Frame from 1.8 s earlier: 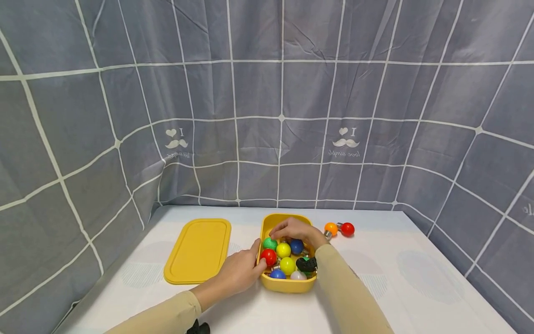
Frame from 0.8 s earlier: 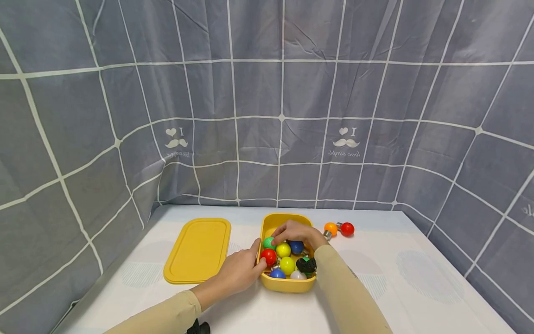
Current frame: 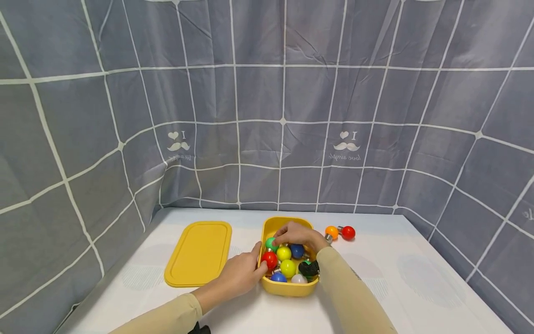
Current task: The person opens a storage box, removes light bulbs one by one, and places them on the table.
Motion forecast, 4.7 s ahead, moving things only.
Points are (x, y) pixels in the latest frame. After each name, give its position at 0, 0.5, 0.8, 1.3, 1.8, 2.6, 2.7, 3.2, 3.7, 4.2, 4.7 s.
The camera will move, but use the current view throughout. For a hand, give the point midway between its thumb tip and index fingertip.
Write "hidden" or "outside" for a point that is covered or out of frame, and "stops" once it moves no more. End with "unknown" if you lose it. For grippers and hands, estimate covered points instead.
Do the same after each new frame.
green light bulb: (271, 245) (275, 236) (283, 226) (312, 218) (334, 224) (353, 241) stops
right hand: (270, 243) (273, 234) (282, 224) (313, 217) (334, 223) (354, 240) (354, 241) (351, 242) (351, 241) (348, 234) (330, 228)

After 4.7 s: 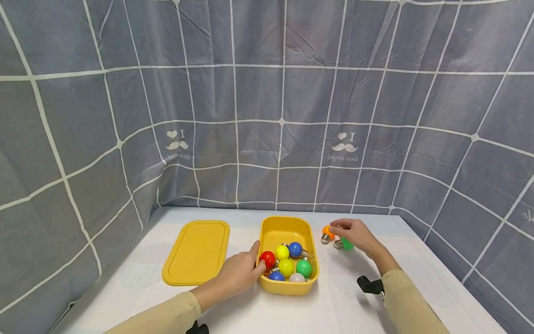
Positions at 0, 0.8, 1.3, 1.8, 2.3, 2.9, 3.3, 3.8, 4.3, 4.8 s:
blue light bulb: (295, 250) (295, 250) (295, 250) (295, 250) (295, 250) (294, 247) (297, 248) (292, 246) (282, 241) (282, 239)
right hand: (327, 228) (296, 229) (280, 234) (274, 242) (275, 243) (275, 237) (279, 239) (280, 243) (274, 238) (275, 226)

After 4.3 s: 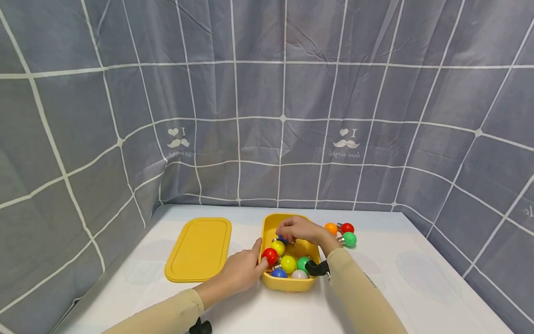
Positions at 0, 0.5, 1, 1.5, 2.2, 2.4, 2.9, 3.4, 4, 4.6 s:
blue light bulb: (283, 238) (283, 237) (277, 236) (275, 235) (275, 236) (275, 235) (275, 235) (276, 233) (281, 219) (314, 212)
right hand: (275, 236) (276, 223) (273, 231) (274, 229) (273, 232) (274, 233) (274, 237) (275, 235) (280, 218) (313, 210)

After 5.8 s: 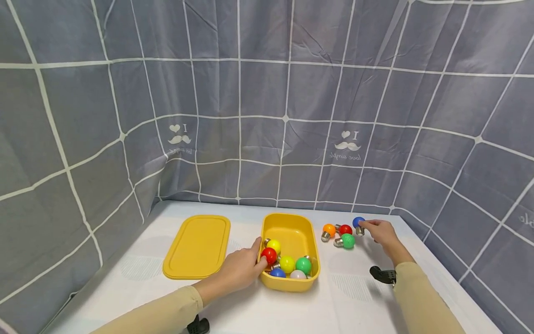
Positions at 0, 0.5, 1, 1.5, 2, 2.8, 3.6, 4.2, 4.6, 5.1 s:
right hand: (361, 224) (360, 231) (360, 232) (361, 232) (356, 220) (305, 212) (279, 222) (272, 232) (271, 235) (269, 246)

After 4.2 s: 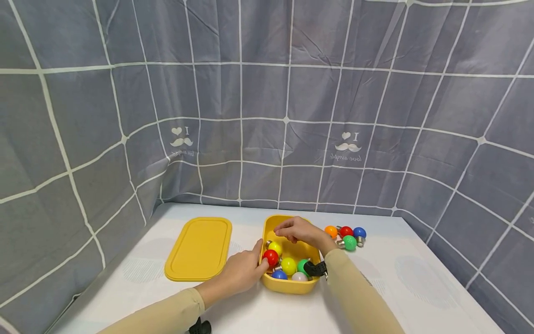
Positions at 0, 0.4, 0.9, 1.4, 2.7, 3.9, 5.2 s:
yellow light bulb: (275, 248) (275, 248) (275, 247) (275, 243) (273, 240) (273, 237) (310, 222)
right hand: (273, 233) (272, 237) (270, 247) (272, 242) (272, 239) (273, 239) (311, 223)

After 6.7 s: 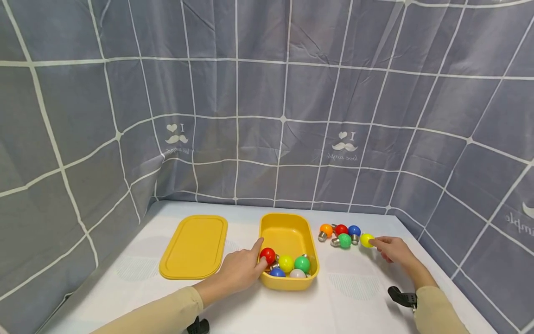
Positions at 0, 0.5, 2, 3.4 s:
right hand: (369, 244) (368, 247) (339, 230) (282, 229)

